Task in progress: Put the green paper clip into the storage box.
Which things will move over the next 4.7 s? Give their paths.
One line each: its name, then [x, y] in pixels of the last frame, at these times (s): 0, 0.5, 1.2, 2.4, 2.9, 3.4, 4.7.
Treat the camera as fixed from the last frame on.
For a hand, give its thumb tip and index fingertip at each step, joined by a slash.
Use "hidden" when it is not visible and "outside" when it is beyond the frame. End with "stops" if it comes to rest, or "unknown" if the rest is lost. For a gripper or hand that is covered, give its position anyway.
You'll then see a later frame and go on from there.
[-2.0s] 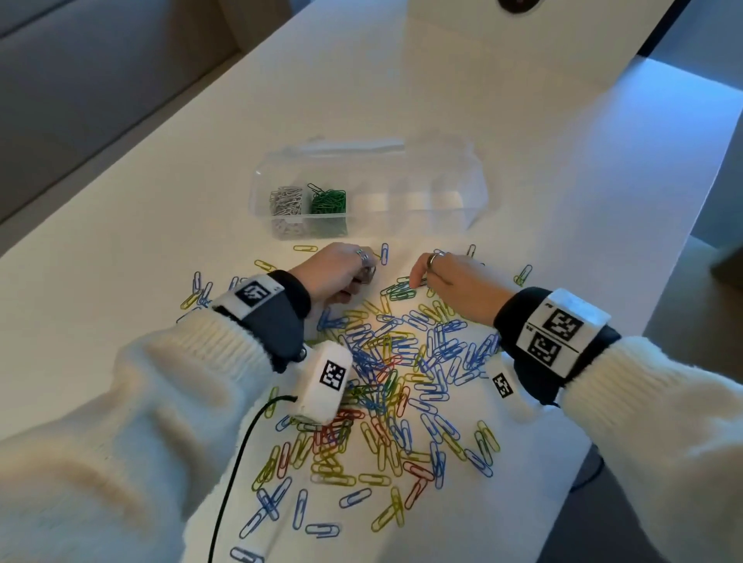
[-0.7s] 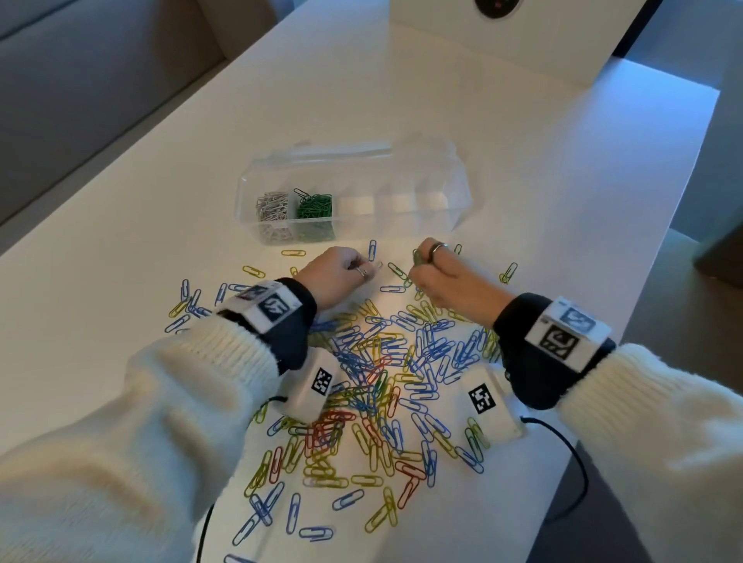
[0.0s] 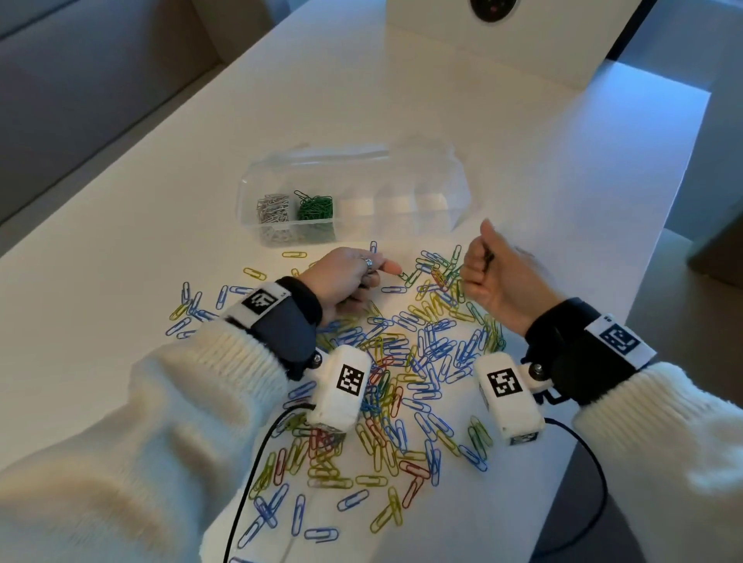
bunch of green paper clips: hidden hidden [372, 253] [379, 275] [404, 283] hidden [448, 242]
left hand: [381, 254]/[397, 271] [395, 270]/[390, 266] [389, 223]/[383, 240] [394, 261]/[390, 259] [402, 258]/[428, 259] [444, 240]/[439, 271] [461, 234]/[456, 232]
right hand: [479, 224]/[478, 251] [430, 255]/[430, 254] [481, 223]/[483, 229] [450, 256]/[463, 278] [438, 246]/[430, 250] [476, 295]/[473, 281] [533, 201]/[525, 213]

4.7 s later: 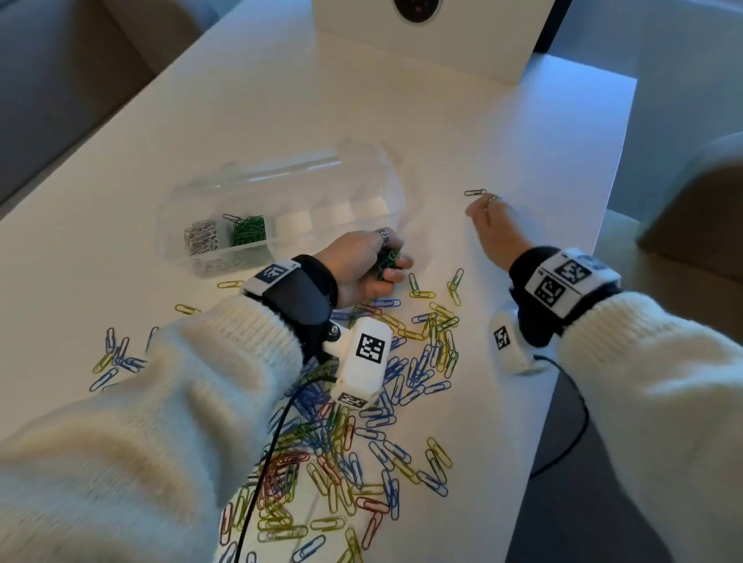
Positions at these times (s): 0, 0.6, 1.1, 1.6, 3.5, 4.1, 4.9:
bunch of green paper clips: [387, 258] hidden hidden [332, 274] hidden hidden hidden
left hand: [400, 247]/[392, 248] [421, 242]/[420, 269] [408, 283]/[398, 276] [351, 266]/[344, 266] [237, 185]/[228, 187] [244, 464]/[256, 443] [228, 461]/[227, 444]
right hand: [473, 205]/[467, 216] [474, 208]/[486, 214] [492, 258]/[501, 245] [453, 282]/[461, 277] [321, 259]/[318, 210] [317, 426]/[309, 424] [317, 421]/[327, 444]

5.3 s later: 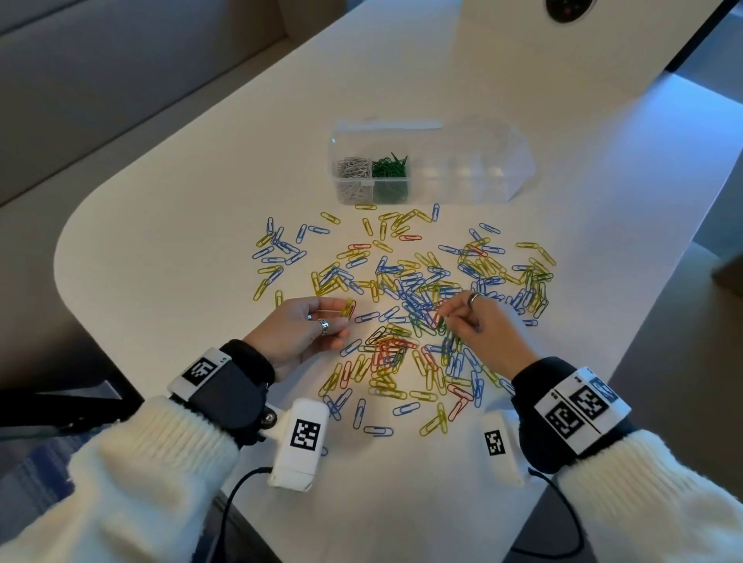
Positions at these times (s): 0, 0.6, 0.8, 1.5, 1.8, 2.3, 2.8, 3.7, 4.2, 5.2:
bunch of green paper clips: hidden hidden hidden [367, 310] [336, 313] hidden hidden [313, 331] hidden hidden
left hand: [344, 322]/[352, 308] [377, 328]/[374, 313] [378, 327]/[381, 313] [361, 326]/[377, 309] [348, 281]/[351, 299] [371, 336]/[374, 326] [376, 348]/[369, 345] [324, 299]/[334, 313] [382, 318]/[397, 324] [451, 320]/[446, 317]
right hand: [449, 316]/[440, 317] [435, 322]/[433, 317] [425, 333]/[433, 325] [428, 323]/[428, 329] [424, 319]/[423, 318] [408, 313]/[410, 316] [418, 312]/[433, 322] [402, 311]/[403, 323] [369, 339]/[363, 335] [456, 343]/[467, 339]

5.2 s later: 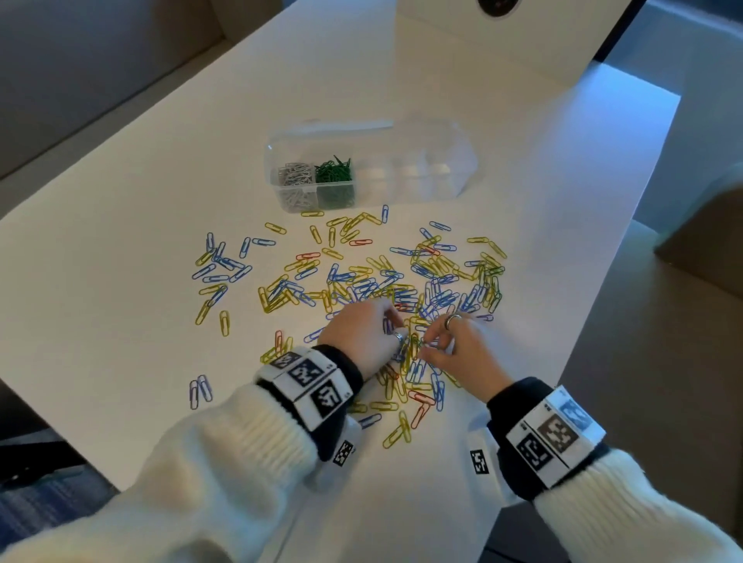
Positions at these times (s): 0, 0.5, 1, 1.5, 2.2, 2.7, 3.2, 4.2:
bunch of green paper clips: hidden hidden hidden hidden hidden [371, 313] [386, 337] hidden
left hand: [405, 326]/[400, 323] [400, 331]/[379, 312] [394, 324]/[388, 316] [388, 317]/[379, 316] [391, 314]/[381, 311] [382, 293]/[381, 297] [397, 313]/[423, 308] [480, 271]/[479, 264]
right hand: [415, 348]/[425, 342] [422, 340]/[431, 343] [424, 340]/[432, 343] [423, 341]/[431, 343] [441, 341]/[448, 347] [449, 329]/[456, 332] [400, 342]/[396, 346] [498, 291]/[500, 294]

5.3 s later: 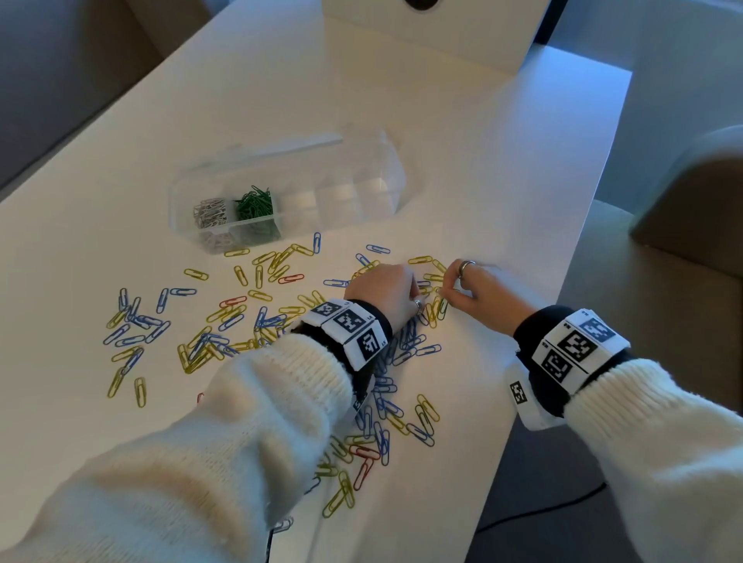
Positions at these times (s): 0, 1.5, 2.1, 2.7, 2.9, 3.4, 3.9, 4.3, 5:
bunch of green paper clips: hidden [298, 377] [287, 405] [226, 405] [225, 403] [202, 393] [191, 397] [292, 397] [231, 244]
left hand: [425, 292]/[416, 292] [313, 337]/[348, 346] [298, 360]/[325, 363] [257, 349]/[227, 383] [254, 350]/[224, 383] [226, 343]/[196, 377] [228, 350]/[195, 379] [304, 358]/[328, 363] [232, 214]/[267, 203]
right hand: [441, 283]/[447, 287] [353, 345]/[364, 361] [303, 377]/[282, 370] [424, 405]/[431, 405] [431, 402]/[433, 403] [430, 402]/[431, 408] [423, 398]/[422, 406] [290, 394]/[297, 399] [324, 219]/[315, 190]

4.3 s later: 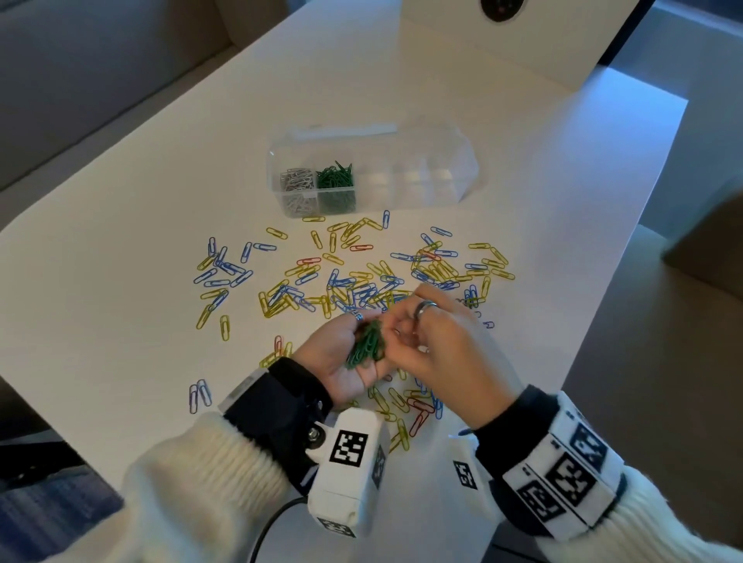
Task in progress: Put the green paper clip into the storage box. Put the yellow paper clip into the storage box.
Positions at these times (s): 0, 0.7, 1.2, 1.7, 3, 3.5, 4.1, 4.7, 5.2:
bunch of green paper clips: [366, 345] [325, 206] [335, 173] hidden hidden hidden hidden hidden hidden
left hand: [381, 312]/[407, 316] [332, 178]/[365, 172] [317, 146]/[327, 172] [319, 206]/[333, 190] [337, 352]/[330, 298] [218, 341]/[201, 289] [239, 326]/[214, 302] [221, 319]/[231, 311] [234, 292]/[247, 301]
right hand: [386, 330]/[386, 338] [404, 195]/[396, 170] [408, 194]/[399, 179] [410, 242]/[401, 204] [413, 332]/[419, 272] [357, 337]/[355, 283] [287, 306]/[289, 282] [263, 281]/[274, 283] [283, 303]/[296, 310]

